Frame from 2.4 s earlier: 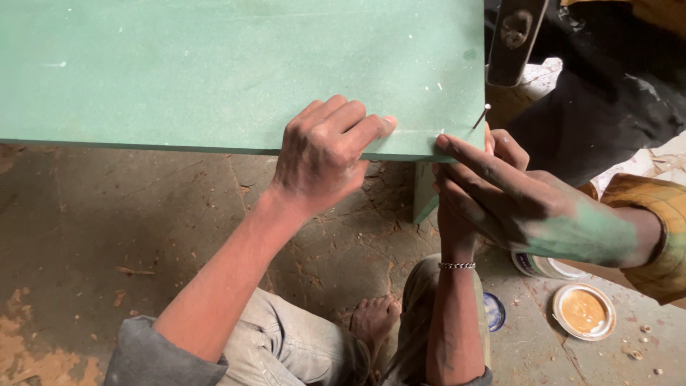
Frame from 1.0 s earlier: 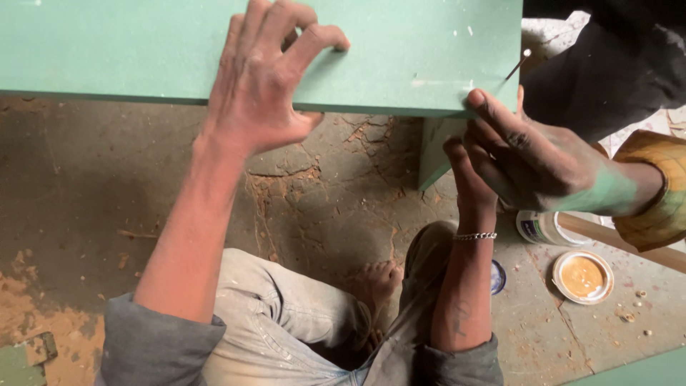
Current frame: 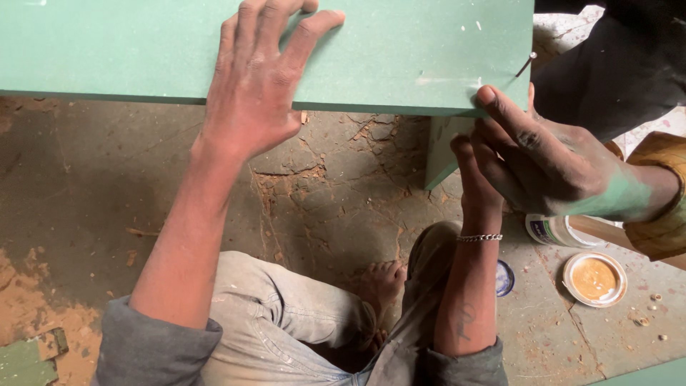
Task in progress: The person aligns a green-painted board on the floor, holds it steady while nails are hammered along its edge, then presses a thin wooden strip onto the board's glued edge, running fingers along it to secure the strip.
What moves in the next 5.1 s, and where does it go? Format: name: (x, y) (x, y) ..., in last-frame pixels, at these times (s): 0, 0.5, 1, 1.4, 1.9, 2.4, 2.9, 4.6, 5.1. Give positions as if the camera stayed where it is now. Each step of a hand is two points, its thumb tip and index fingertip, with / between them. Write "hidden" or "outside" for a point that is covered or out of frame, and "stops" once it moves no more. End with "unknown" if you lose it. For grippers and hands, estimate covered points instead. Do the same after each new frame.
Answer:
large green painted board: (273, 38) (269, 23) (263, 7) (271, 15) (280, 20) (282, 18) (291, 29) (302, 18) (302, 18)
left hand: (295, 101)/(329, 18) (285, 94)/(331, 17) (284, 100)/(315, 4) (286, 98)/(315, 4) (285, 96)/(314, 4) (281, 98)/(312, 4) (279, 98)/(307, 10) unknown
right hand: (491, 117)/(490, 113) (492, 129)/(476, 122) (526, 90)/(453, 111) (517, 100)/(480, 93) (531, 101)/(480, 93) (509, 102)/(489, 91) (510, 100)/(459, 134) (506, 95)/(512, 86) (522, 105)/(456, 131)

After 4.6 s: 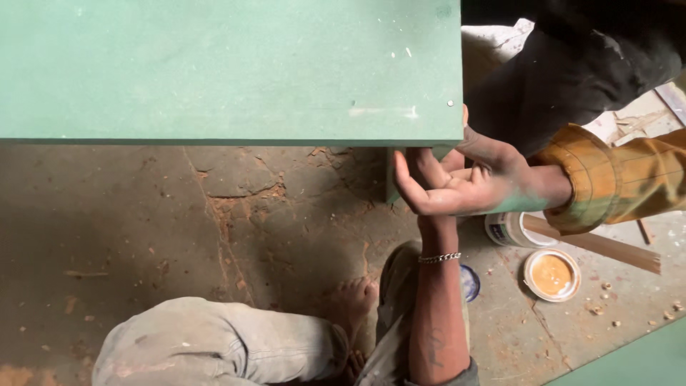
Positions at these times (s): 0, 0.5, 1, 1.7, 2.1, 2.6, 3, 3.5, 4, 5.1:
large green painted board: (234, 54) (234, 54) (234, 54) outside outside outside outside outside outside outside
right hand: (449, 113)/(454, 103) (466, 123)/(406, 149) (406, 145)/(413, 101) (405, 144)/(411, 108) (403, 162)/(412, 136) (402, 164)/(415, 126) (397, 167)/(420, 124) (407, 185)/(414, 155) (529, 166)/(523, 148) (499, 148)/(502, 143)

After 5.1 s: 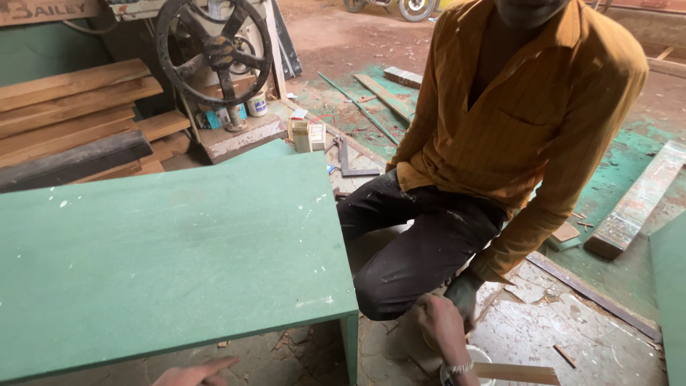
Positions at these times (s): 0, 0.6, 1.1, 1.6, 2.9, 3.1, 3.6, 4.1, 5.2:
left hand: outside/(237, 354) (258, 382)/(265, 339) outside/(254, 354) outside/(252, 356) outside/(242, 363) outside/(239, 364) outside/(233, 366) outside/(221, 370) outside/(221, 372)
right hand: (419, 310)/(420, 305) (355, 333)/(357, 328) (380, 327)/(371, 341) (363, 336)/(354, 338) (372, 327)/(360, 336) (374, 326)/(368, 316) (362, 328)/(350, 285) (355, 339)/(350, 305) (322, 352)/(351, 311)

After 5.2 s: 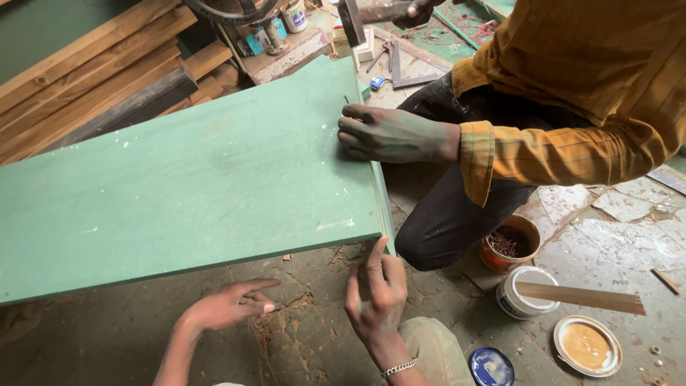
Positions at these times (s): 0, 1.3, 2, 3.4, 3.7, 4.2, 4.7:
left hand: (271, 309)/(278, 282) (292, 300)/(297, 273) (295, 304)/(299, 273) (285, 304)/(300, 275) (289, 303)/(299, 276) stops
right hand: (357, 270)/(382, 233) (380, 260)/(384, 285) (397, 252)/(388, 265) stops

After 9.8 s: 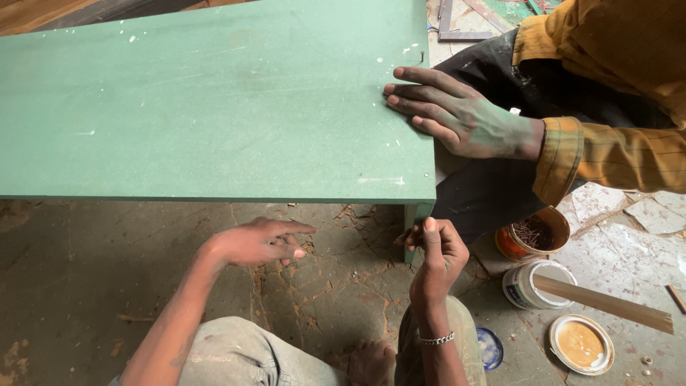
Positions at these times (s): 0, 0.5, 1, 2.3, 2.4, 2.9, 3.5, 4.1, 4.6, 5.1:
left hand: (303, 253)/(313, 230) (303, 254)/(314, 230) (302, 255)/(313, 230) (382, 333)/(404, 275) (371, 355)/(395, 295) (289, 301)/(300, 253) outside/(369, 380) outside/(317, 384) outside (345, 382)/(340, 379)
right hand: (432, 220)/(417, 234) (432, 220)/(417, 234) (432, 220)/(417, 234) (404, 219)/(394, 236) (395, 218)/(386, 234) (334, 225)/(325, 234) (260, 275)/(261, 281) (250, 298)/(252, 301) (257, 274)/(268, 292) (275, 265)/(293, 283)

